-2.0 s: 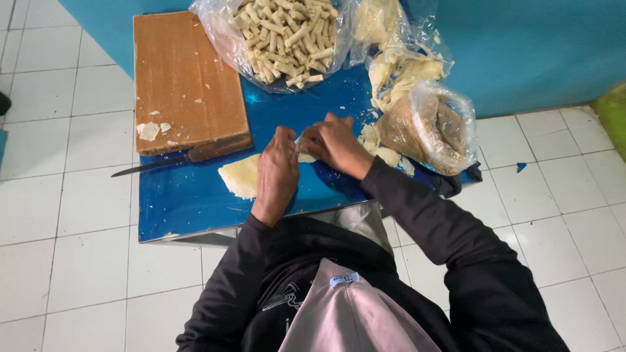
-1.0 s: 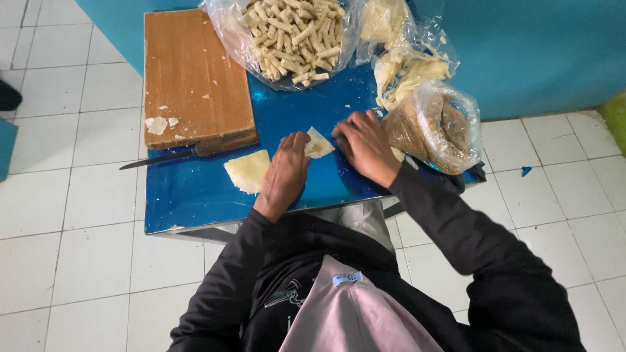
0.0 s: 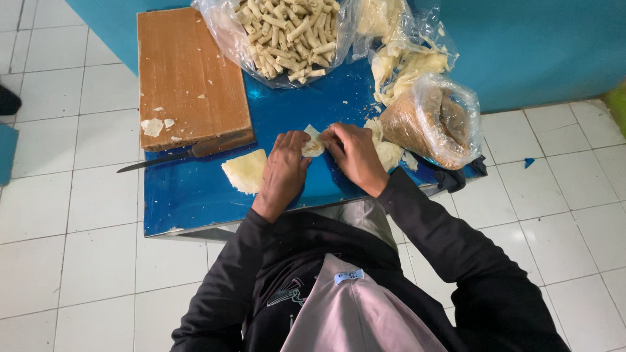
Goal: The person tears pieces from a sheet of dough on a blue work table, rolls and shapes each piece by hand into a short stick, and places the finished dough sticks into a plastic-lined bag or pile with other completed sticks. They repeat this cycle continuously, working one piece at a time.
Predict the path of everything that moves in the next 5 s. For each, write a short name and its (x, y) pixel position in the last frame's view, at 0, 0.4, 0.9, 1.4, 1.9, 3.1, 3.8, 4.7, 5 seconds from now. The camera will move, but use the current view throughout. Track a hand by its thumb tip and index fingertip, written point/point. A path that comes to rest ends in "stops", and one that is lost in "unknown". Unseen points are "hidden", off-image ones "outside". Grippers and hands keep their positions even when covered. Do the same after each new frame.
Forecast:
stack of pale yellow dough sheets: (246, 171) (246, 171) (246, 171) (246, 171) (246, 171) (254, 170) (276, 149) (284, 158) (272, 158)
thin dough wrapper piece: (313, 143) (312, 141) (313, 137) (310, 135) (306, 135) (300, 136) hidden hidden hidden
thin dough wrapper piece: hidden hidden hidden hidden hidden hidden hidden (298, 139) (328, 110)
left hand: (310, 160)/(308, 140) (311, 161)/(311, 141) (303, 133)/(307, 134) (303, 139)/(303, 138) (298, 132)/(297, 131) (249, 173)/(226, 169) (254, 148)/(261, 149) (278, 153)/(266, 146) (259, 156)/(250, 150)
right hand: (324, 142)/(325, 139) (323, 149)/(322, 146) (320, 142)/(317, 137) (315, 146)/(316, 139) (312, 143)/(312, 136) (313, 138)/(300, 127) (275, 162)/(281, 144) (313, 141)/(309, 141) (337, 113)/(337, 111)

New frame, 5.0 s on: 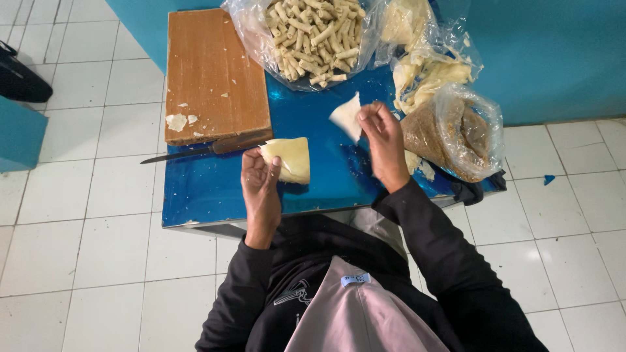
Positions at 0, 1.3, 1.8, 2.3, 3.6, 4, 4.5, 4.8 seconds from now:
stack of pale yellow dough sheets: (289, 160) (304, 149) (297, 156) (260, 167) (254, 168) stops
thin dough wrapper piece: (347, 116) (328, 132) (328, 132) hidden hidden hidden hidden hidden
left hand: (277, 158)/(268, 152) (295, 162)/(293, 165) (278, 163)/(279, 165) (241, 163)/(233, 163) (310, 149)/(307, 146) (308, 150)/(311, 142) stops
right hand: (357, 120)/(357, 118) (302, 163)/(312, 149) (332, 143)/(331, 146) (333, 138)/(336, 139) (415, 102)/(409, 105) (355, 140)/(336, 139) (351, 145)/(321, 134) (354, 124)/(325, 115)

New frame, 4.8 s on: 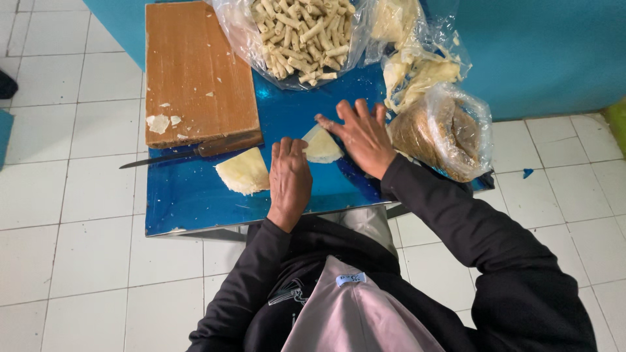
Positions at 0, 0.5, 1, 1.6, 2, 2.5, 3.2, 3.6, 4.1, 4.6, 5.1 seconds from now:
left hand: (299, 157)/(303, 146) (301, 156)/(305, 144) (310, 153)/(313, 139) (310, 150)/(310, 137) (311, 150)/(307, 135) (320, 166)/(317, 140) (325, 169)/(322, 150) (324, 170)/(324, 151) (326, 172)/(324, 151) (320, 143)/(321, 142) (321, 145)/(321, 143)
right hand: (346, 127)/(316, 117) (391, 123)/(370, 113) (469, 146)/(453, 148) (471, 106)/(449, 111) (346, 146)/(324, 145) (362, 159)/(331, 146) (367, 156)/(358, 145) (345, 151)/(344, 148) (337, 155)/(338, 151) (334, 149)/(332, 145) (330, 152)/(331, 146)

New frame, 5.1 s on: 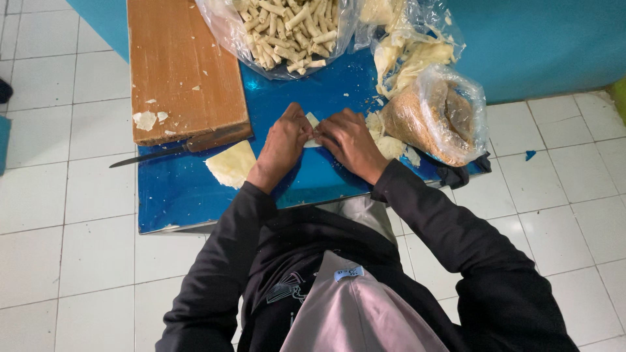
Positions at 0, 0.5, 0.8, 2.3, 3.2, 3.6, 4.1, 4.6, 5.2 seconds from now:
thin dough wrapper piece: hidden hidden hidden (311, 129) (308, 158) (302, 162) (308, 156) stops
left hand: (310, 133)/(309, 131) (311, 132)/(309, 128) (308, 131)/(307, 125) (298, 126)/(293, 115) (287, 165)/(278, 148) (295, 159)/(287, 145) (300, 171)/(297, 152) (297, 165)/(298, 153) (299, 167)/(304, 157)
right hand: (319, 140)/(320, 134) (318, 135)/(317, 126) (324, 135)/(318, 124) (473, 68)/(459, 75) (446, 115)/(448, 115) (302, 161)/(306, 158) (346, 172)/(316, 155) (332, 169)/(339, 160) (323, 169)/(311, 152)

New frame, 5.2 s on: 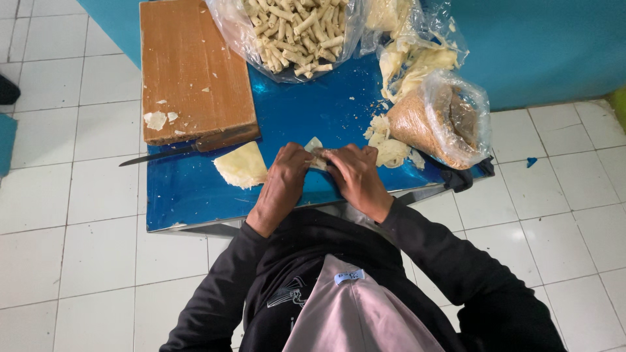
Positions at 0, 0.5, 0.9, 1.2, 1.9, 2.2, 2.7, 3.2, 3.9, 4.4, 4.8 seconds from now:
stack of pale yellow dough sheets: (242, 165) (242, 165) (242, 165) (242, 165) (242, 165) (242, 165) (242, 165) (246, 165) (251, 165) (272, 151) (280, 156)
thin dough wrapper piece: (316, 154) (315, 150) (315, 150) (314, 149) (314, 148) (315, 148) (308, 141) (309, 139) hidden hidden hidden
left hand: (307, 166)/(312, 157) (311, 162)/(310, 157) (306, 160)/(309, 157) (311, 160)/(310, 157) (310, 156)/(310, 153) (305, 156)/(307, 147) (235, 158)/(209, 151) (238, 166)/(216, 158) (239, 159)/(220, 154) (249, 143)/(260, 140) (279, 154)/(265, 138)
right hand: (330, 169)/(319, 152) (322, 153)/(325, 154) (323, 163)/(322, 157) (317, 162)/(321, 156) (316, 159)/(321, 152) (321, 154)/(320, 145) (331, 148)/(311, 130) (315, 141)/(300, 109) outside (276, 154)/(277, 141) (288, 147)/(285, 146)

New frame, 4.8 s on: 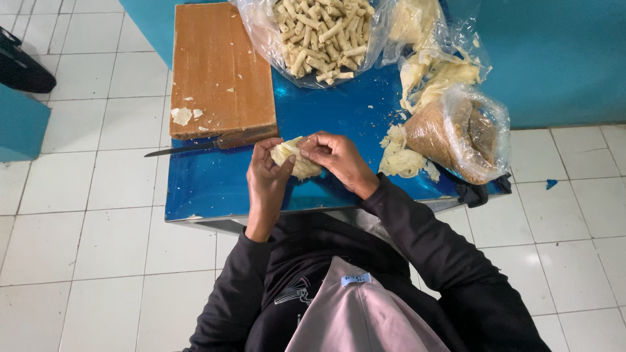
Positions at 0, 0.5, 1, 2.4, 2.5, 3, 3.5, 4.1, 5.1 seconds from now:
stack of pale yellow dough sheets: (295, 159) (293, 159) (289, 158) (280, 162) (283, 160) (279, 160) (272, 154) stops
thin dough wrapper piece: hidden (317, 139) (322, 137) (322, 138) (331, 130) (331, 130) (331, 130) (331, 130) (253, 133)
thin dough wrapper piece: hidden hidden hidden hidden hidden (317, 140) (325, 139) (334, 144) (255, 145)
clump of torn dough scraps: (402, 155) (402, 155) (402, 155) (402, 155) (402, 155) (402, 155) (402, 155) (391, 147) (299, 117)
left hand: (295, 157)/(282, 141) (289, 158)/(279, 144) (277, 158)/(274, 145) (277, 159)/(269, 150) (281, 158)/(272, 149) (267, 162)/(260, 151) (289, 156)/(281, 145) (321, 149)/(308, 138) (250, 145)/(241, 142)
right hand: (303, 152)/(301, 151) (332, 133)/(330, 130) (323, 148)/(324, 137) (328, 145)/(321, 137) (302, 161)/(303, 147) (338, 131)/(338, 129) (326, 156)/(323, 147) (402, 161)/(392, 145) (300, 114)/(292, 111)

